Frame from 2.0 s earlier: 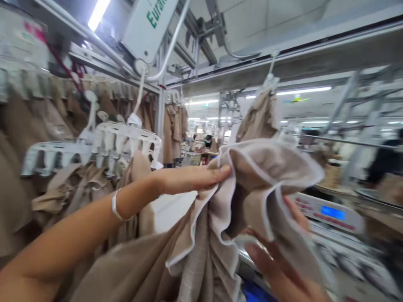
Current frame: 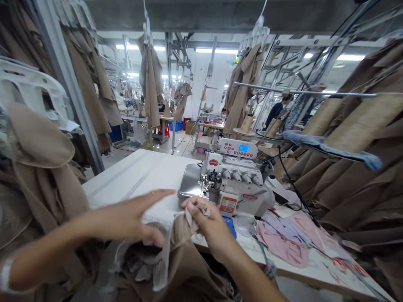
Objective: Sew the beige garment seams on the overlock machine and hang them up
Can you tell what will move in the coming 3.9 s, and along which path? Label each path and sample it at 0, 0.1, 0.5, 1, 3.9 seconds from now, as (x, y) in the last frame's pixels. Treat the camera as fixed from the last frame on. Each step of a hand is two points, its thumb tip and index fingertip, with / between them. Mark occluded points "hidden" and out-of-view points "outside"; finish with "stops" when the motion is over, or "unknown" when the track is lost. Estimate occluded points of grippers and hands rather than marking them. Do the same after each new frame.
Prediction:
beige ruffled garment: (173, 264) (177, 260) (170, 245) (180, 231) (198, 224)
left hand: (160, 226)/(168, 191) (179, 234)/(188, 202) (180, 204)/(179, 209) (203, 193)/(202, 197) (195, 209)/(209, 198)
right hand: (190, 203)/(188, 210) (185, 204)/(183, 210) (181, 233)/(184, 229) (193, 231)/(195, 238) (203, 226)/(194, 233)

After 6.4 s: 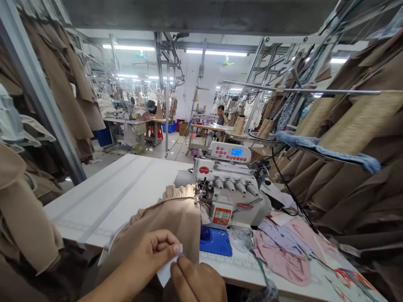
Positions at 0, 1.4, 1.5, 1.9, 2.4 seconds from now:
beige ruffled garment: (161, 235) (161, 235) (161, 235) (161, 235) (182, 239)
small white label: (169, 267) (184, 257) (185, 259) (190, 231) hidden
left hand: (186, 249)/(177, 256) (186, 250)/(187, 261) (187, 250)/(187, 264) (190, 245)/(197, 238) (197, 209)/(195, 211)
right hand: (180, 268)/(171, 269) (190, 251)/(185, 253) (192, 251)/(185, 256) (195, 232)/(197, 244) (194, 237)/(197, 240)

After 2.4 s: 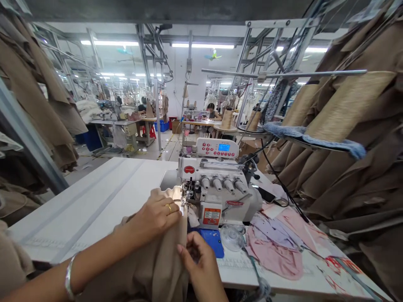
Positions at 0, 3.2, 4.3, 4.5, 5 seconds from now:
beige ruffled garment: (154, 256) (149, 211) (166, 202) (163, 200) (160, 218)
left hand: (180, 213)/(179, 215) (134, 167)/(130, 160) (186, 219)/(189, 216) (186, 220)/(189, 218) (155, 229)/(150, 196)
right hand: (180, 244)/(184, 247) (181, 251)/(183, 267) (172, 261)/(174, 276) (174, 256)/(169, 273) (177, 241)/(175, 254)

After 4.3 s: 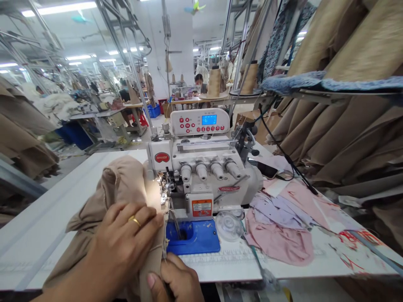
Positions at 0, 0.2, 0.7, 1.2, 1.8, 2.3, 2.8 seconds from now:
beige ruffled garment: (117, 214) (112, 213) (124, 231) (99, 210) (118, 210) (125, 213) (122, 207)
left hand: (154, 230)/(165, 221) (156, 229)/(165, 222) (132, 235)/(119, 199) (89, 127)/(95, 123) (154, 208)/(156, 214) (158, 208)/(158, 215) (150, 221)/(160, 214)
right hand: (150, 277)/(154, 293) (150, 273)/(148, 291) (154, 252)/(153, 268) (146, 262)/(148, 269) (134, 264)/(148, 224) (148, 270)/(171, 225) (147, 266)/(147, 258)

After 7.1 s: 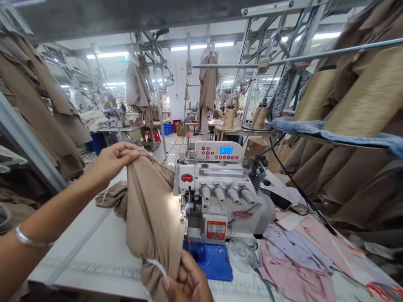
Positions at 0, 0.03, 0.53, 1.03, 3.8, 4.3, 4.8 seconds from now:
beige ruffled garment: (151, 214) (151, 214) (145, 199) (142, 196) hidden hidden (98, 283)
left hand: (142, 152)/(141, 148) (142, 150)/(141, 143) (177, 251)/(185, 237) (167, 236)/(179, 232) unknown

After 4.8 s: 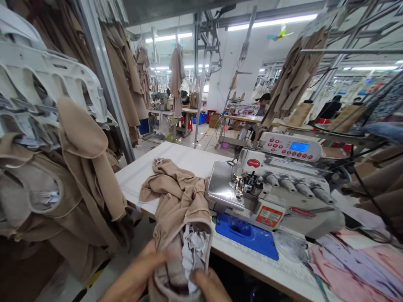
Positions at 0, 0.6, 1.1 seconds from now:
beige ruffled garment: (178, 218) (180, 226) (182, 228)
left hand: (175, 251)/(176, 245) (173, 245)/(177, 240) (185, 271)/(181, 227)

